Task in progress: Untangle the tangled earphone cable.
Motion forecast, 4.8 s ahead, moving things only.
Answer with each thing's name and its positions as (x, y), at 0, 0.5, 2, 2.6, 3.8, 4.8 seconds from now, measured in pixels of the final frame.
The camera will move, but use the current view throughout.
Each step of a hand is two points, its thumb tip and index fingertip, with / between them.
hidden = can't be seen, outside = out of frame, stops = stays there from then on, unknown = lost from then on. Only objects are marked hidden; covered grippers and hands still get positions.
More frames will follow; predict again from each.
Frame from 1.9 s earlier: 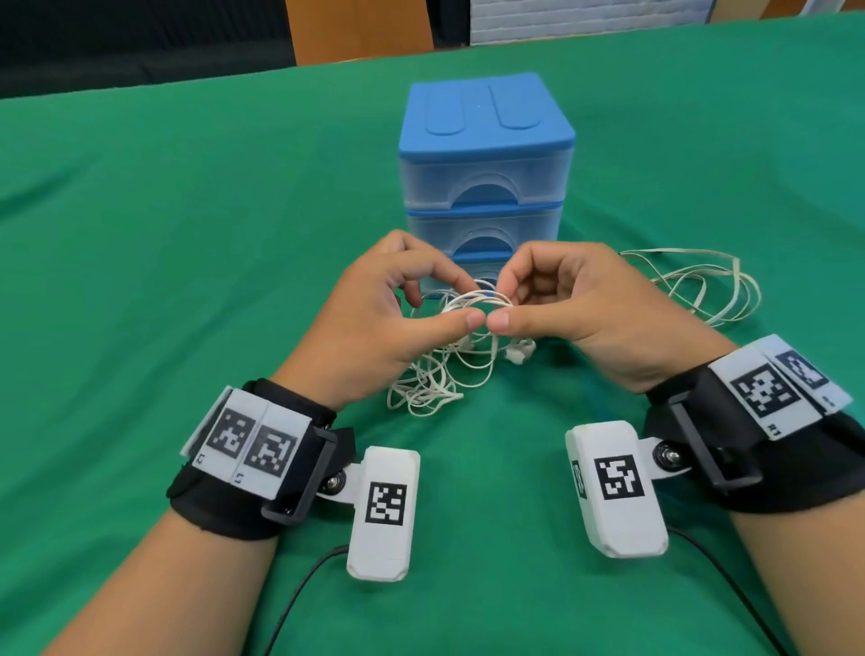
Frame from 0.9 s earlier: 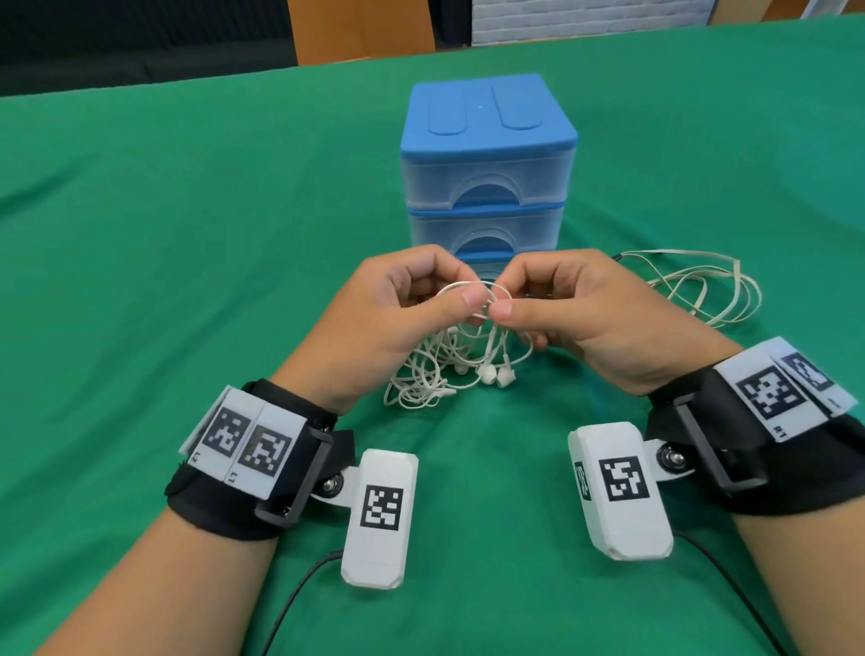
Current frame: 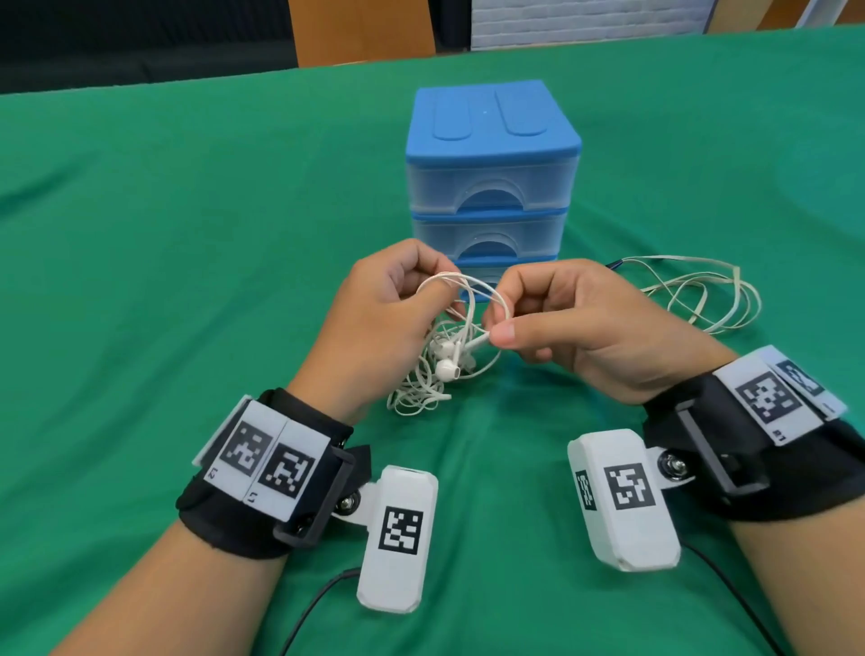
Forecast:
left hand: (456, 280)/(455, 287) (461, 287)/(460, 292) (481, 331)/(476, 322) (472, 300)/(474, 278) (437, 252)/(459, 244) (439, 294)/(445, 308)
right hand: (493, 342)/(502, 328) (492, 337)/(497, 324) (510, 271)/(550, 257) (533, 251)/(566, 235) (514, 282)/(546, 242) (575, 241)/(580, 231)

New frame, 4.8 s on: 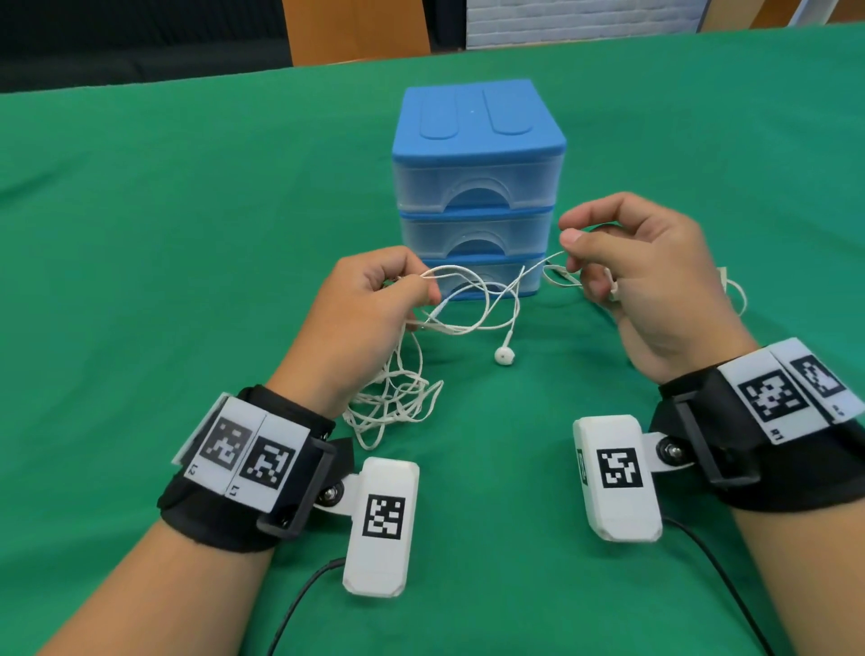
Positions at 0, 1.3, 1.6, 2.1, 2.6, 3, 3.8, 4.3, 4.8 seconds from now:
tangled white earphones: (426, 345) (428, 374) (429, 382) (426, 384) (423, 377) (425, 378) (423, 382) (419, 358) (428, 363)
left hand: (431, 292)/(436, 305) (425, 245)/(435, 308) (462, 320)/(460, 300) (471, 314)/(463, 323) (467, 290)/(459, 294) (465, 294)/(458, 302) (475, 331)/(480, 340) (435, 291)/(453, 286) (451, 290)/(465, 273)
right hand: (565, 239)/(570, 228) (506, 312)/(508, 293) (509, 326)/(484, 310) (483, 308)/(489, 306) (486, 301)/(489, 297) (491, 292)/(494, 282) (514, 263)/(516, 264) (556, 257)/(554, 258) (507, 309)/(524, 302)

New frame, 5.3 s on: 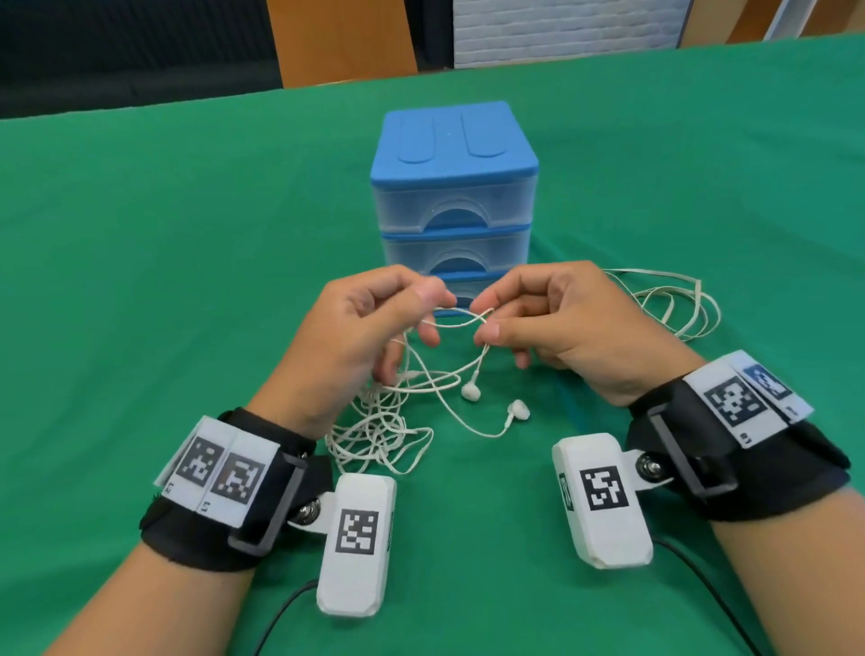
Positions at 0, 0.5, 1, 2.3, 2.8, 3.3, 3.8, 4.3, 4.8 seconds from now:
tangled white earphones: (412, 392) (406, 393) (411, 399) (416, 396) (419, 399) (418, 391) (413, 401) (447, 356) (446, 343)
left hand: (433, 293)/(449, 302) (435, 297)/(454, 318) (434, 298)/(462, 318) (441, 286)/(455, 290) (461, 319)/(464, 309) (431, 328)/(449, 289) (442, 306)/(433, 282) (451, 340)/(452, 317) (448, 312)/(442, 323)
right hand: (483, 333)/(482, 313) (488, 312)/(495, 279) (473, 308)/(477, 300) (482, 294)/(479, 282) (569, 236)/(595, 269) (580, 237)/(564, 235) (448, 357)/(466, 346) (529, 249)/(539, 270) (534, 243)/(536, 258)

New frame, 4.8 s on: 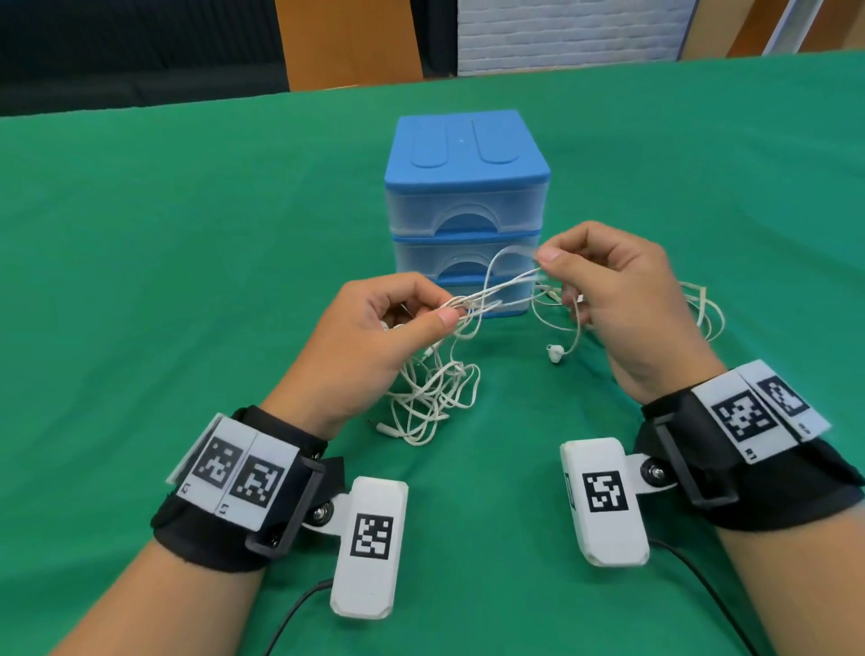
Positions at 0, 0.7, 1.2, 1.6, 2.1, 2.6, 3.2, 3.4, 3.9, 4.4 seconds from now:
tangled white earphones: (456, 345) (458, 366) (521, 308) (494, 350) (486, 347) (469, 317) (477, 339) (476, 340) (478, 344) (481, 347)
left hand: (459, 314)/(452, 325) (459, 320)/(465, 319) (412, 304)/(423, 305) (434, 296)/(453, 269) (462, 332)/(449, 341) (393, 256)/(392, 264) (408, 266)/(412, 266) (407, 268)/(413, 270) (414, 273)/(419, 276) (412, 272)/(416, 276)
right hand: (544, 249)/(546, 262) (480, 324)/(478, 316) (599, 234)/(588, 234) (509, 276)/(516, 308) (587, 207)/(595, 241) (635, 184)/(642, 232) (527, 330)/(520, 336) (529, 351)/(518, 352) (511, 361)/(507, 335) (524, 333)/(517, 335)

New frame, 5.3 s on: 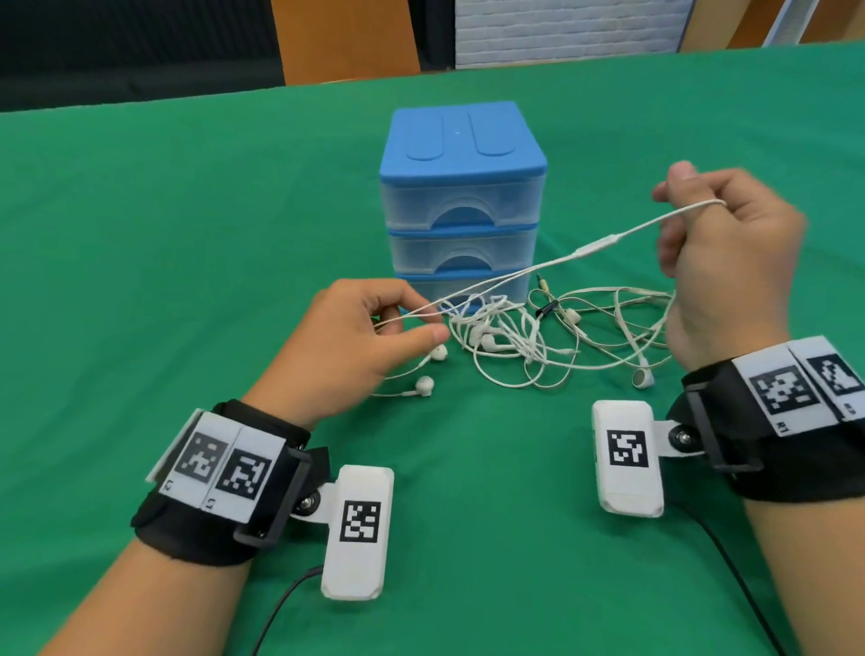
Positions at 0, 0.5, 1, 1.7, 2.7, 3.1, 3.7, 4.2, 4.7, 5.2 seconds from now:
tangled white earphones: (497, 330) (499, 336) (497, 347) (477, 337) (446, 344) (442, 330) (472, 336) (479, 368) (455, 345) (451, 360)
left hand: (446, 324)/(434, 325) (409, 267)/(432, 316) (444, 306)/(465, 287) (444, 292)/(453, 313) (429, 279)/(453, 278) (411, 273)/(417, 264) (399, 247)/(396, 265) (492, 351)/(504, 323) (436, 265)/(449, 275) (434, 274)/(434, 274)
right hand: (682, 157)/(673, 185) (579, 226)/(581, 235) (536, 276)/(523, 282) (676, 215)/(694, 245) (554, 251)/(578, 278) (572, 238)/(616, 264) (634, 180)/(642, 229) (577, 199)/(571, 220) (592, 202)/(599, 227) (474, 326)/(477, 326)

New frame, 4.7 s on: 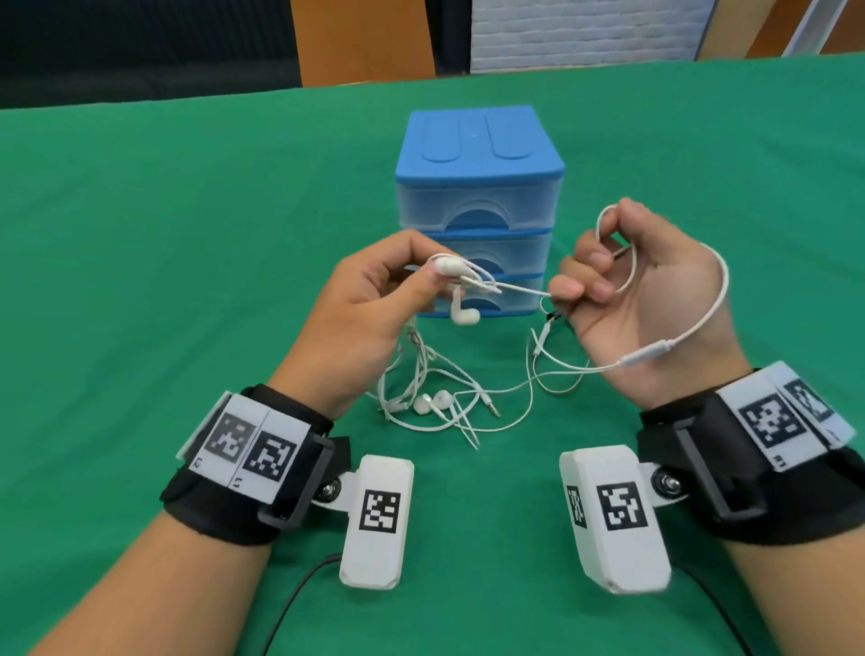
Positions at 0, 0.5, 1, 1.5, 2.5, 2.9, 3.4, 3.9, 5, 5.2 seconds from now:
tangled white earphones: (466, 349) (462, 364) (471, 367) (466, 364) (466, 368) stops
left hand: (450, 268)/(463, 279) (448, 277)/(448, 277) (472, 325)/(478, 301) (467, 308)/(466, 297) (482, 329)/(470, 297) (471, 303)/(460, 296) (482, 316)/(481, 288) (458, 306)/(455, 293) (472, 308)/(468, 298) (473, 306)/(464, 302)
right hand: (610, 210)/(616, 234) (486, 330)/(490, 331) (514, 297)/(517, 314) (491, 303)/(498, 320) (502, 283)/(509, 311) (478, 343)/(487, 313) (485, 297)/(510, 322) (491, 301)/(492, 321) (489, 296)/(503, 319) (514, 307)/(527, 330)

